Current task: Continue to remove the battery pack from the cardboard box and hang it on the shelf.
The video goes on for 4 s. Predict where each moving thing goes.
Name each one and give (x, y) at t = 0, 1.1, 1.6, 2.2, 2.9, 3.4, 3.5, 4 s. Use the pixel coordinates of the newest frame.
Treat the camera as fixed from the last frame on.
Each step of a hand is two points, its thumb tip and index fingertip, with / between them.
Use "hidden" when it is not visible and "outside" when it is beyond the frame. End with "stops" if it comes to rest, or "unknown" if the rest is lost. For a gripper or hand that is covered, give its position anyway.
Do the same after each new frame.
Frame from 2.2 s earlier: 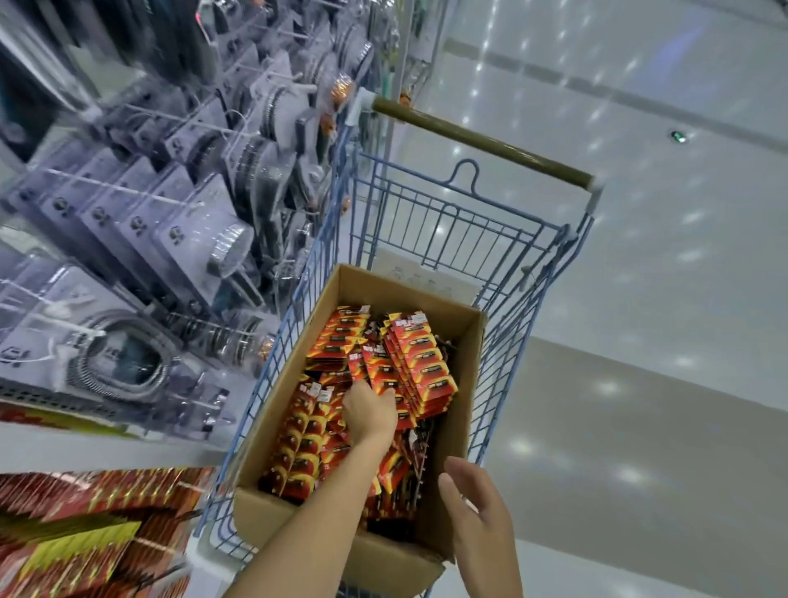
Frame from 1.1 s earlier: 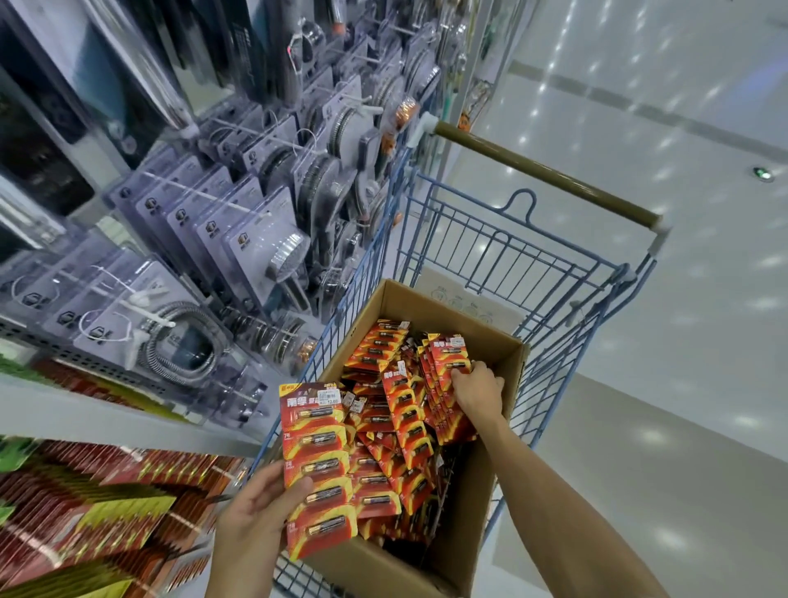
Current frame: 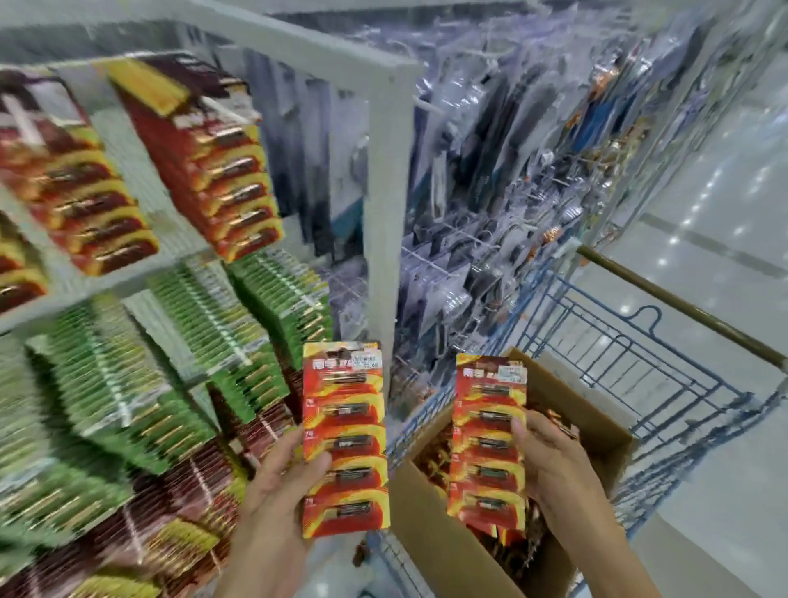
red and yellow battery pack: (345, 439) outside outside outside outside outside stops
red and yellow battery pack: (489, 441) (100, 418) (72, 396) (119, 289) (66, 199) (59, 193) stops
left hand: (328, 461)/(321, 421) outside outside outside outside outside outside (371, 439)/(385, 438)
right hand: (507, 415)/(494, 410) (89, 354)/(78, 359) (67, 324)/(44, 335) (124, 212)/(83, 231) (95, 169)/(69, 174) (212, 272)/(211, 271) (275, 314)/(272, 311) (519, 447)/(510, 445)

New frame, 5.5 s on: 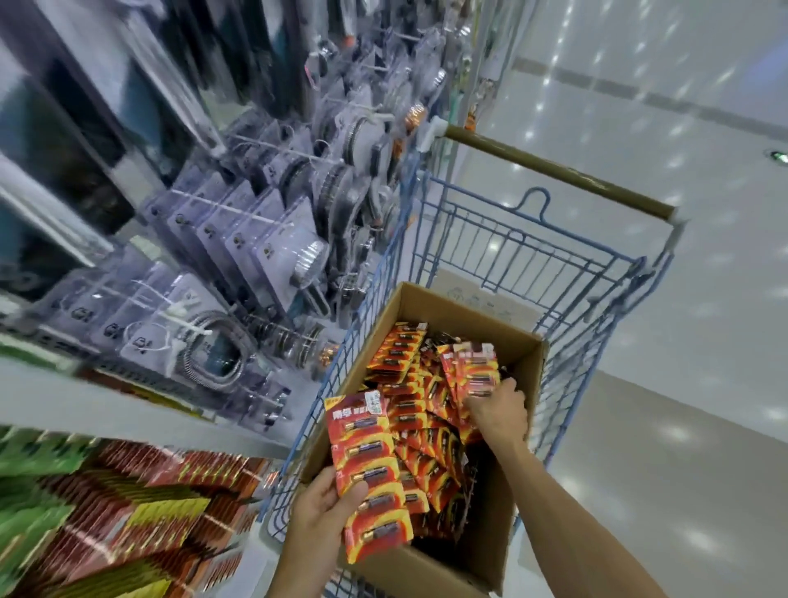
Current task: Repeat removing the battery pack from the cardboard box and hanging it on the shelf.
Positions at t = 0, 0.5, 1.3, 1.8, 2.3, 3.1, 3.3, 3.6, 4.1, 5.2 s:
red and yellow battery pack: (368, 475) (324, 425) (95, 494) outside outside outside outside outside outside outside
red and yellow battery pack: (478, 392) (386, 487) outside outside outside outside outside outside outside outside
left hand: (370, 488)/(365, 469) (239, 543)/(237, 487) unknown
right hand: (467, 388)/(500, 389) (369, 510)/(371, 450) outside unknown

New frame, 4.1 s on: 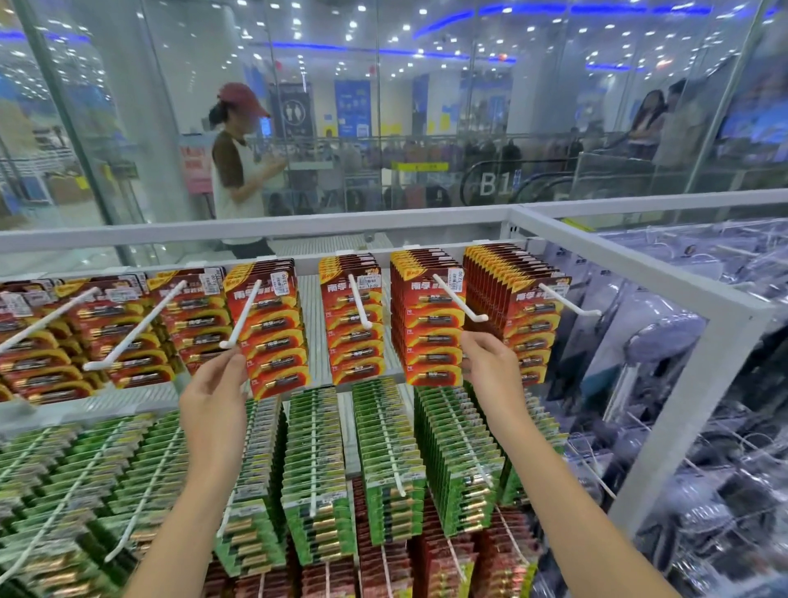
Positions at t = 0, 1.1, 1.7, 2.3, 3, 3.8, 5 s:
red and yellow battery pack: hidden hidden hidden outside outside outside (241, 455)
red and yellow battery pack: hidden outside outside outside outside outside (453, 471)
left hand: (242, 357)/(244, 349) outside outside outside outside outside (222, 442)/(218, 418)
right hand: (463, 332)/(452, 339) outside outside outside outside outside (468, 448)/(455, 433)

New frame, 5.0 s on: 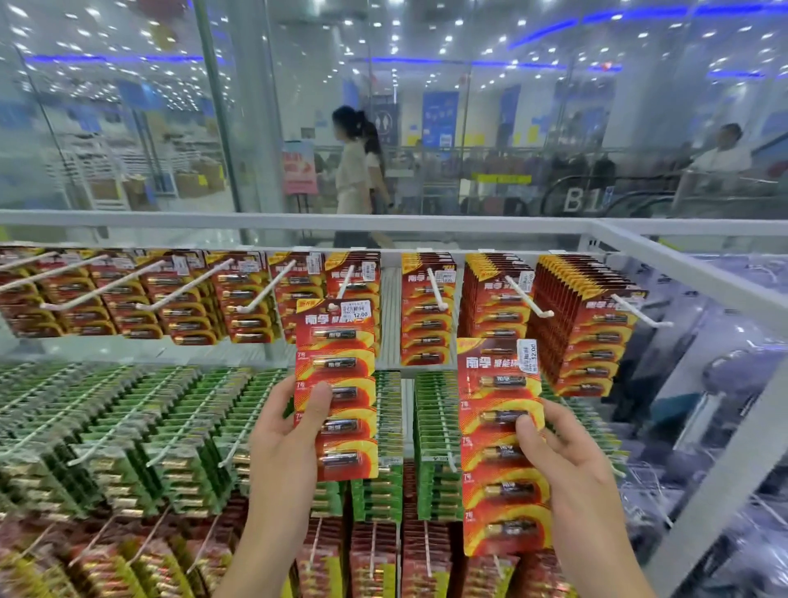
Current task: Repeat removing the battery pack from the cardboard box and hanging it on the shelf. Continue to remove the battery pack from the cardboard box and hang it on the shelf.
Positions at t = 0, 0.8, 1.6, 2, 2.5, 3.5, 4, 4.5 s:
red and yellow battery pack: (337, 388) (352, 320) (356, 317) (357, 307) stops
red and yellow battery pack: (504, 446) (546, 399) (500, 330) stops
left hand: (323, 378)/(319, 362) (334, 310)/(343, 313) (341, 325)/(331, 315) (371, 380)/(374, 366) (597, 583)/(606, 573) outside outside outside
right hand: (520, 422)/(510, 408) (565, 375)/(561, 364) (513, 317)/(513, 328) (555, 381)/(551, 372) outside outside outside outside

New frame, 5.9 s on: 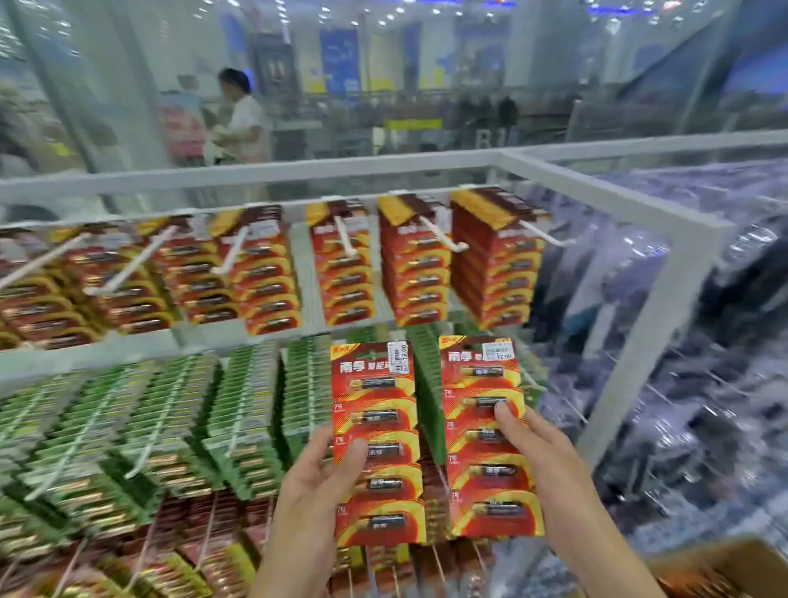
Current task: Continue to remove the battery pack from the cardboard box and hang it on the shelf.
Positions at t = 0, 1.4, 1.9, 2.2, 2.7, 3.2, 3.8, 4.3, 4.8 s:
red and yellow battery pack: (377, 444) (246, 361) (257, 299) (263, 287) (261, 288) (263, 281) stops
red and yellow battery pack: (489, 436) (438, 400) (399, 355) (373, 343) (343, 284) (344, 272) stops
left hand: (371, 450)/(371, 422) (211, 347)/(227, 343) (233, 283)/(249, 285) (241, 280)/(257, 282) (228, 281)/(237, 281) (229, 330)/(237, 322) (545, 531)/(553, 529) outside outside
right hand: (490, 406)/(478, 403) (432, 374)/(422, 358) (396, 327)/(382, 312) (372, 312)/(359, 308) (343, 264)/(339, 274) (373, 306)/(378, 308) outside outside outside

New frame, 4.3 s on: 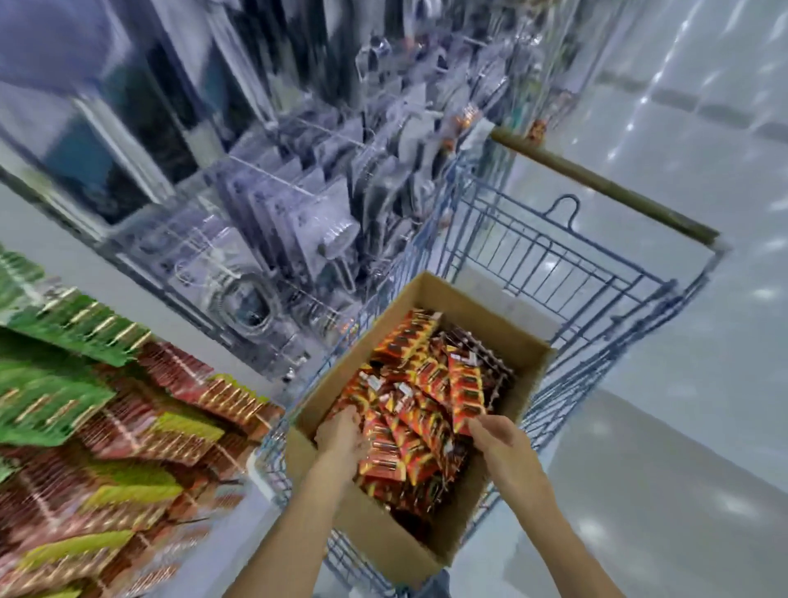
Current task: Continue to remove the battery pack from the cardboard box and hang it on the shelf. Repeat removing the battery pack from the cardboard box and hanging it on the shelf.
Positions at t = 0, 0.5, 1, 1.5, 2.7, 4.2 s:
red and yellow battery pack: (351, 401) (358, 403) (371, 396) (391, 418) outside hidden
red and yellow battery pack: (465, 391) (465, 391) (466, 391) (464, 400) outside outside
left hand: (357, 409)/(360, 421) (352, 401)/(343, 423) (373, 394)/(349, 413) (387, 429)/(375, 411) outside unknown
right hand: (468, 417)/(468, 423) (474, 432)/(471, 431) (461, 388)/(470, 386) (441, 387)/(486, 377) outside unknown

